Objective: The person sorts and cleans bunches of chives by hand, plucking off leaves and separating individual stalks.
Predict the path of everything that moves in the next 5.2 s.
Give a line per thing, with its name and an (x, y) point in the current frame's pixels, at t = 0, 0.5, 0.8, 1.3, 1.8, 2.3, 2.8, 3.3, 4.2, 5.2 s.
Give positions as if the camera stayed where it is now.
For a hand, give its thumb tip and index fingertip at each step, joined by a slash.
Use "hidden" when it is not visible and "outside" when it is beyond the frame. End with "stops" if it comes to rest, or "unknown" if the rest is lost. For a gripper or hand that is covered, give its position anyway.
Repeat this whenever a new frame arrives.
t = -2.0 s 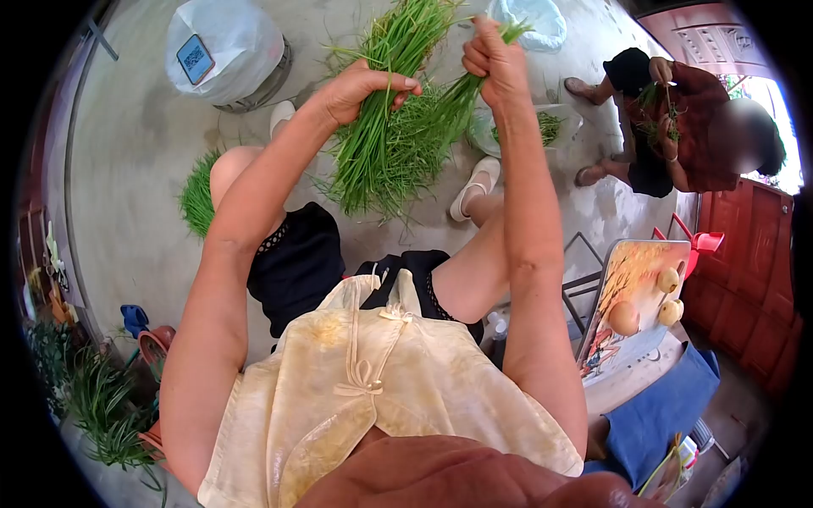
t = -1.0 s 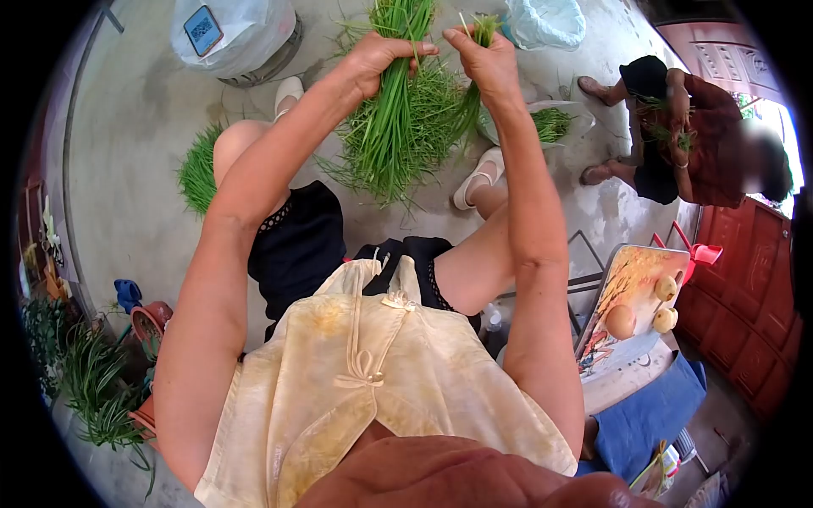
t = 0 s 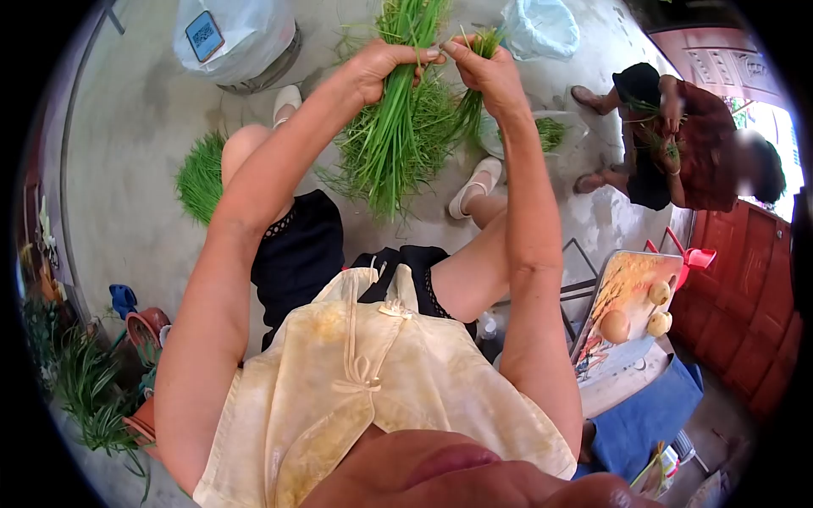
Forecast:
small bunch of chives: (476, 84) (486, 89) (492, 86) (478, 91) (500, 95) (515, 87) (553, 100) (545, 102) (514, 88) (513, 83)
left hand: (435, 54)/(436, 57) (435, 55)/(424, 54) (428, 52)/(416, 54) (447, 54)/(446, 52) (443, 54)/(443, 53) (443, 84)/(445, 79) (441, 86)/(436, 83) (419, 53)/(423, 57) (441, 56)/(438, 54) (446, 85)/(452, 85)
right hand: (450, 45)/(448, 47) (451, 46)/(457, 45) (459, 44)/(464, 48) (460, 46)/(457, 47) (470, 56)/(468, 48) (548, 46)/(540, 55) (575, 56)/(572, 58) (558, 55)/(550, 50) (512, 35)/(510, 33) (533, 25)/(529, 35)

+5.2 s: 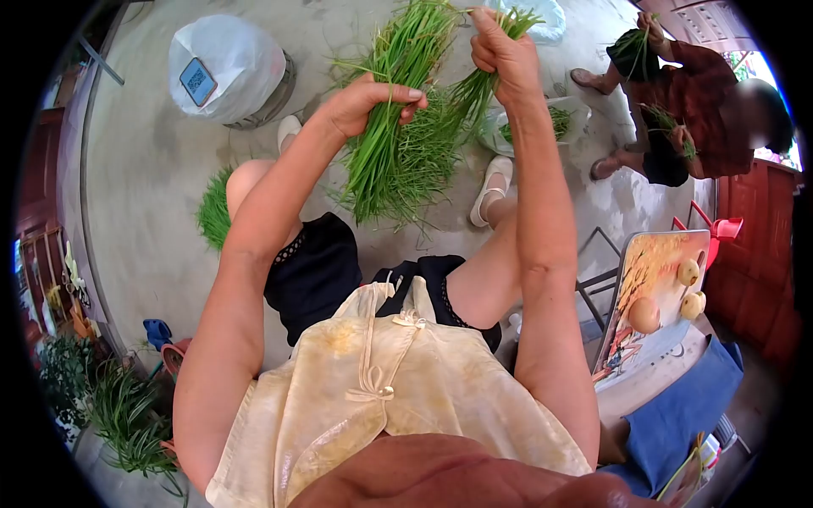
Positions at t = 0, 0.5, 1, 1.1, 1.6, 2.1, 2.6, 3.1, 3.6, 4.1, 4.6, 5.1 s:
large bunch of chives: (386, 108) (356, 115) (387, 107) (386, 106) (379, 101) (378, 102) (371, 102) (365, 99) (378, 100) (372, 101) (376, 101) (390, 113)
small bunch of chives: (483, 76) (548, 73) (476, 89) (467, 88) (484, 80) (455, 92) (456, 90) (480, 80) (455, 89) (475, 81) (449, 93) (484, 84)
left hand: (417, 93)/(425, 91) (370, 73)/(371, 76) (413, 70)/(418, 65) (414, 69)/(415, 67) (403, 64)/(403, 63) (403, 66)/(402, 64) (402, 64)/(393, 59) (389, 63)/(390, 62) (405, 64)/(408, 64) (396, 62)/(402, 60) (406, 66)/(411, 64) (421, 95)/(427, 89)
right hand: (487, 11)/(487, 23) (574, 24)/(571, 35) (452, 42)/(444, 45) (438, 44)/(435, 45) (446, 40)/(452, 40) (415, 56)/(419, 58) (410, 59)/(415, 56) (439, 48)/(445, 43) (422, 50)/(425, 55) (450, 38)/(448, 40) (417, 51)/(414, 52) (485, 23)/(474, 26)

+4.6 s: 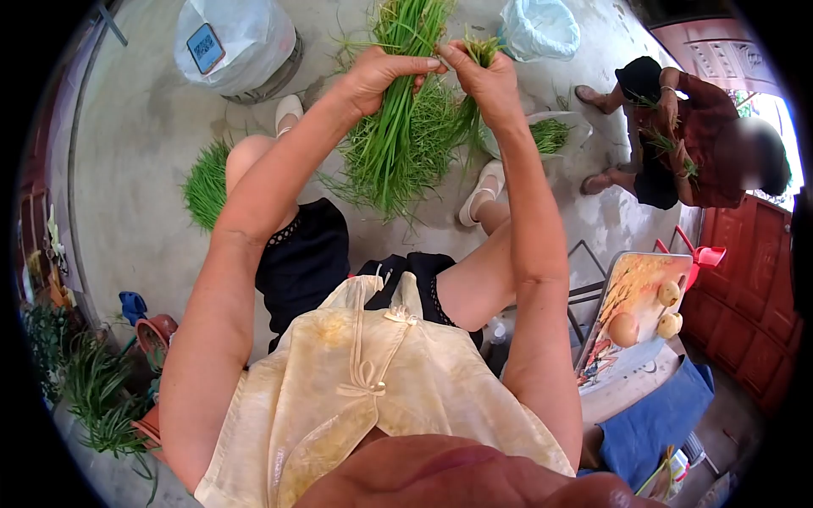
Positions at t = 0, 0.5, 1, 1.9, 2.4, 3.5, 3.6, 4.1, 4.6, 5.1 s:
large bunch of chives: (399, 91) (410, 106) (405, 107) (364, 101) (358, 90) (362, 67) (362, 73) (388, 86) (379, 89) (391, 86)
small bunch of chives: (474, 95) (508, 92) (507, 91) (566, 97) (533, 97) (532, 83) (496, 90) (467, 86) (506, 76) (455, 88)
left hand: (436, 63)/(439, 61) (445, 93)/(449, 88) (439, 97)/(442, 93) (391, 78)/(388, 78) (379, 48)/(386, 50) (386, 28)/(385, 31) (391, 30)/(396, 30) (417, 47)/(420, 49) (412, 50)/(413, 49) (426, 50)/(422, 48)
right hand: (449, 49)/(445, 49) (520, 34)/(508, 35) (508, 37)/(507, 39) (597, 52)/(597, 57) (534, 46)/(532, 45) (515, 36)/(518, 37) (467, 56)/(473, 51) (431, 43)/(438, 40) (477, 32)/(490, 31) (431, 40)/(434, 44)

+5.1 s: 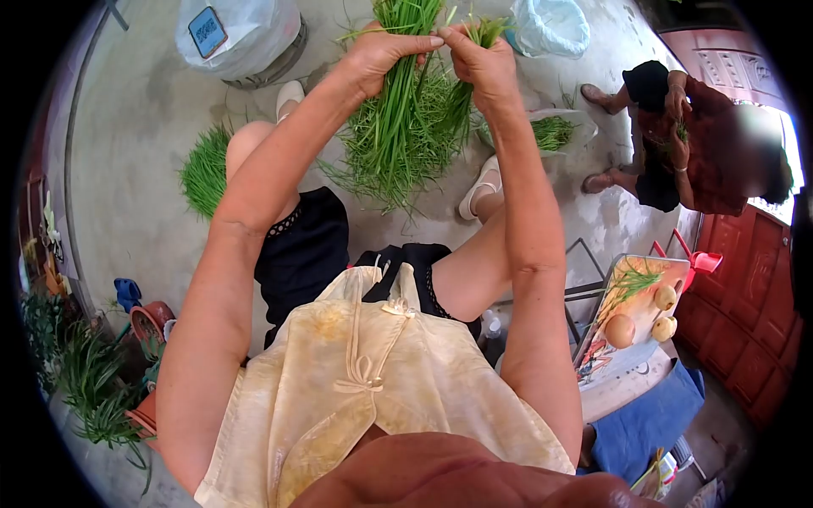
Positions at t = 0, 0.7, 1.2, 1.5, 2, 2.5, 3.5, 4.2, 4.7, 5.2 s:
large bunch of chives: (401, 76) (392, 75) (398, 77) (396, 77) (401, 89) (321, 75) (402, 80) (396, 80) (400, 81) (393, 87)
small bunch of chives: (467, 81) (516, 70) (475, 79) (496, 70) (508, 72) (578, 94) (478, 83) (485, 85) (471, 90) (525, 80)
left hand: (440, 41)/(435, 39) (429, 42)/(436, 45) (434, 44)/(444, 49) (435, 47)/(442, 50) (439, 72)/(443, 69) (344, 37)/(346, 43) (441, 50)/(435, 46) (436, 52)/(433, 49) (440, 48)/(441, 46) (433, 55)/(437, 59)
right hand: (446, 31)/(448, 35) (503, 21)/(510, 21) (452, 31)/(451, 31) (522, 18)/(510, 23) (517, 15)/(516, 14) (606, 51)/(609, 55) (456, 34)/(456, 36) (455, 44)/(458, 44) (455, 42)/(456, 47) (508, 33)/(513, 36)

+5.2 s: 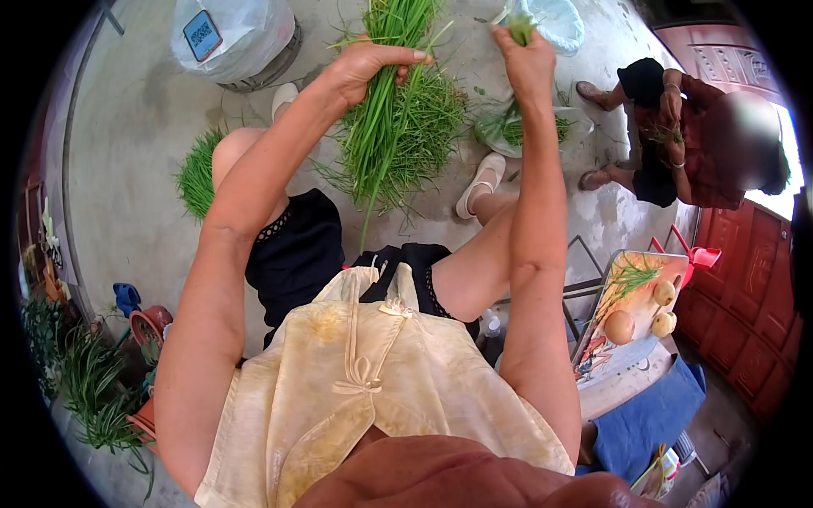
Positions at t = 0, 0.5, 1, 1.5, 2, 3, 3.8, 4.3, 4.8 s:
large bunch of chives: (385, 86) (391, 82) (389, 85) (396, 87) (386, 89) (391, 81) (382, 75) (385, 77) (399, 76)
small bunch of chives: (517, 76) (467, 87) (490, 70) (509, 73) (502, 74) (469, 76) (482, 78) (473, 82) (466, 86)
left hand: (424, 54)/(428, 58) (432, 53)/(430, 48) (426, 63)/(431, 56) (428, 81)/(427, 72) (421, 84)/(419, 74) (433, 50)/(428, 44) (417, 36)/(413, 36) (424, 44)/(416, 48) (436, 43)/(435, 38)
right hand: (500, 29)/(505, 33) (442, 41)/(446, 44) (511, 21)/(506, 36) (517, 17)/(519, 22) (500, 18)/(503, 18) (451, 22)/(453, 24) (454, 24)/(458, 25) (454, 28)/(454, 25) (451, 32)/(450, 36)

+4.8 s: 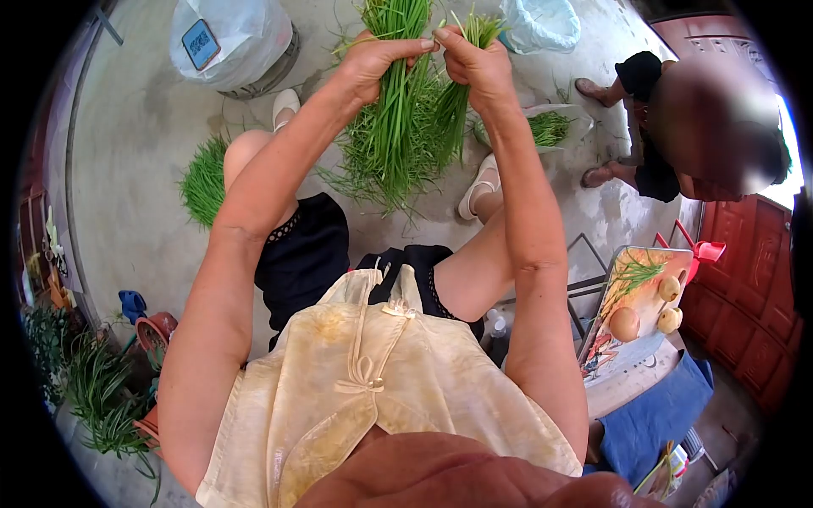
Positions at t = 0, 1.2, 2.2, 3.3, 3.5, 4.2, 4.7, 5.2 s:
small bunch of chives: (461, 86) (480, 81) (509, 73) (470, 74) (492, 78) (476, 83) (518, 78) (473, 86)
left hand: (431, 44)/(430, 40) (444, 60)/(440, 49) (429, 76)/(430, 69) (438, 48)/(438, 46) (431, 42)/(427, 41) (431, 46)/(429, 46) (426, 48)/(417, 46) (438, 53)/(434, 46)
right hand: (445, 33)/(444, 38) (469, 27)/(469, 32) (513, 16)/(516, 17) (444, 23)/(449, 27) (468, 30)/(473, 31) (455, 29)/(464, 33) (497, 21)/(500, 24) (450, 37)/(454, 41)

